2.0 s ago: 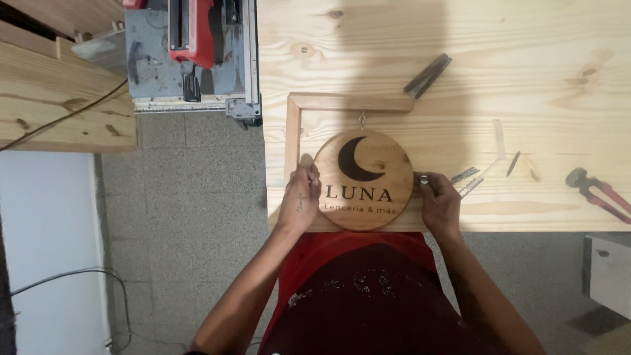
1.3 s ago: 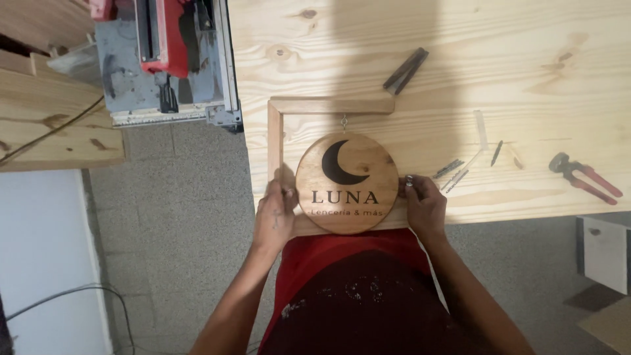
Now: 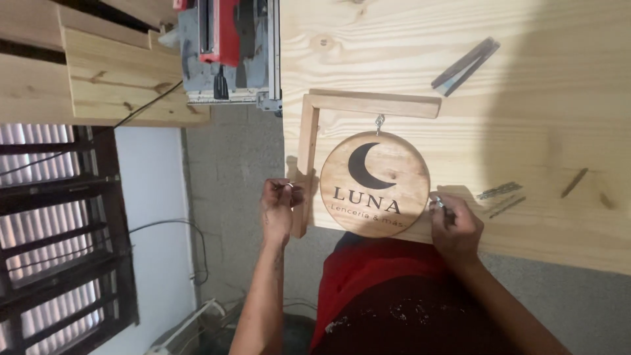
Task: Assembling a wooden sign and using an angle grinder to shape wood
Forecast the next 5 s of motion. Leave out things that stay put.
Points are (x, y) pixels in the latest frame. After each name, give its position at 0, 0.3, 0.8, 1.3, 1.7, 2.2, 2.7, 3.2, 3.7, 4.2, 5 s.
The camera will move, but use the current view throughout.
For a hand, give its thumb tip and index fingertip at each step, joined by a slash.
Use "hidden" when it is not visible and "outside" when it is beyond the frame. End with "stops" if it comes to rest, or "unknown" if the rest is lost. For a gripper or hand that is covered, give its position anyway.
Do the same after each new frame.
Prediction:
small metal screw hook: (291, 185) (288, 184) (276, 190) (284, 171) (290, 174) (287, 173) hidden hidden hidden (288, 184) (305, 176)
metal screw eye: (435, 202) (435, 200) (441, 204) (432, 201) (435, 210) (439, 200) (430, 205) (428, 209) (436, 200) (446, 179) (450, 168)
left hand: (287, 186)/(291, 182) (288, 186)/(292, 186) (285, 187)/(287, 186) (303, 185)/(306, 179) (310, 184)/(313, 177) (308, 186)/(311, 180) (306, 188)/(310, 181) (303, 188)/(307, 182) (302, 183)/(289, 158) (287, 181)/(289, 178) (306, 178)/(301, 179)
right hand: (437, 204)/(435, 201) (437, 200)/(439, 198) (437, 197)/(441, 198) (431, 201)/(433, 199) (432, 198)/(436, 203) (432, 192)/(443, 197) (420, 193)/(426, 188) (418, 198)/(418, 190) (420, 195)/(424, 186) (439, 184)/(441, 177) (450, 173)/(444, 166)

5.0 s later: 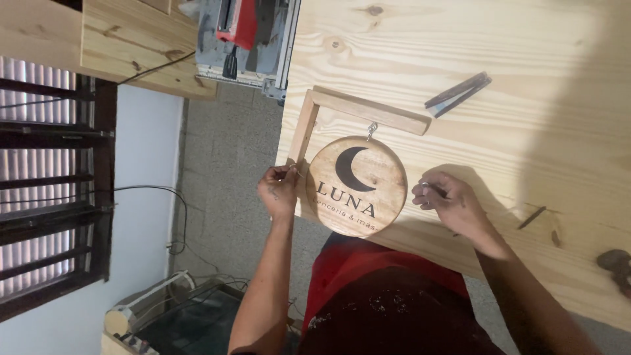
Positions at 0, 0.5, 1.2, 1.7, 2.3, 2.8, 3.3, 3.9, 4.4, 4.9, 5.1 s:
round wooden LUNA sign: (357, 186) (357, 186) (357, 187) (361, 180) (402, 191) (373, 202) (372, 204) (369, 199) stops
small metal screw hook: (293, 169) (293, 168) (301, 189) (306, 203) (266, 184) (298, 163) (290, 167) stops
metal screw eye: (425, 185) (427, 187) (416, 189) (398, 182) hidden hidden hidden hidden hidden hidden hidden
left hand: (293, 170)/(288, 170) (295, 171)/(290, 169) (293, 207)/(301, 200) (314, 207)/(310, 199) (266, 190)/(271, 178) (296, 165)/(299, 160) (289, 167)/(290, 162) (290, 167)/(293, 162) (287, 169)/(289, 168) stops
right hand: (424, 190)/(420, 183) (422, 192)/(416, 185) (399, 190)/(410, 172) (375, 185)/(385, 170) (430, 219)/(429, 220) (400, 217)/(403, 229) (394, 208)/(399, 203) (384, 200)/(402, 190) (380, 203)/(406, 192) stops

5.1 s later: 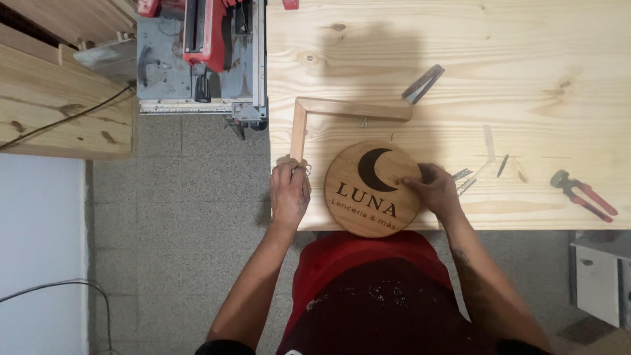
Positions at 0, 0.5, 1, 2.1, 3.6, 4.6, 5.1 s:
small metal screw hook: (307, 170) (306, 170) (305, 173) (304, 173) (295, 174) (368, 208) (403, 206)
metal screw eye: hidden hidden hidden (428, 185) (423, 194) (393, 207) (405, 202)
left hand: (304, 172)/(305, 173) (303, 174)/(303, 176) (302, 171)/(300, 181) (301, 173)/(298, 169) (301, 189)/(303, 180) (366, 209)/(367, 198) (401, 209)/(406, 198)
right hand: (396, 181)/(410, 167) (394, 184)/(407, 169) (393, 184)/(407, 169) (396, 186)/(414, 168) (398, 184)/(414, 178) (396, 208)/(401, 186) (408, 203)/(409, 186)

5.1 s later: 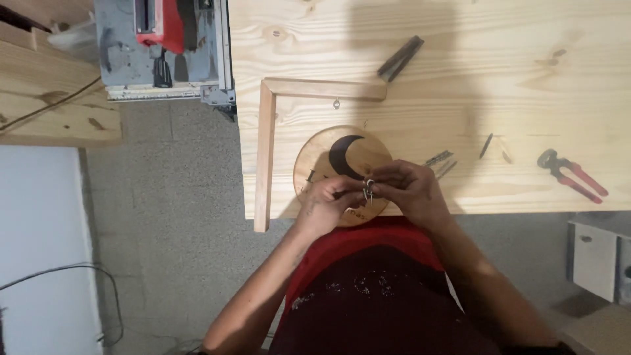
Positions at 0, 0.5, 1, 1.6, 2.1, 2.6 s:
small metal screw hook: (365, 192) (369, 188) (352, 207) (319, 250) (280, 243) (267, 236)
metal screw eye: (370, 187) (372, 191) (361, 198) (315, 170) (269, 160) (274, 158)
left hand: (363, 195)/(368, 184) (364, 197)/(372, 197) (345, 208)/(351, 210) (317, 262)/(319, 261) (285, 257)/(284, 252) (271, 242)/(269, 240)
right hand: (372, 189)/(374, 170) (373, 188)/(375, 170) (363, 195)/(364, 177) (319, 175)/(324, 165) (274, 163)/(272, 157) (280, 164)/(275, 157)

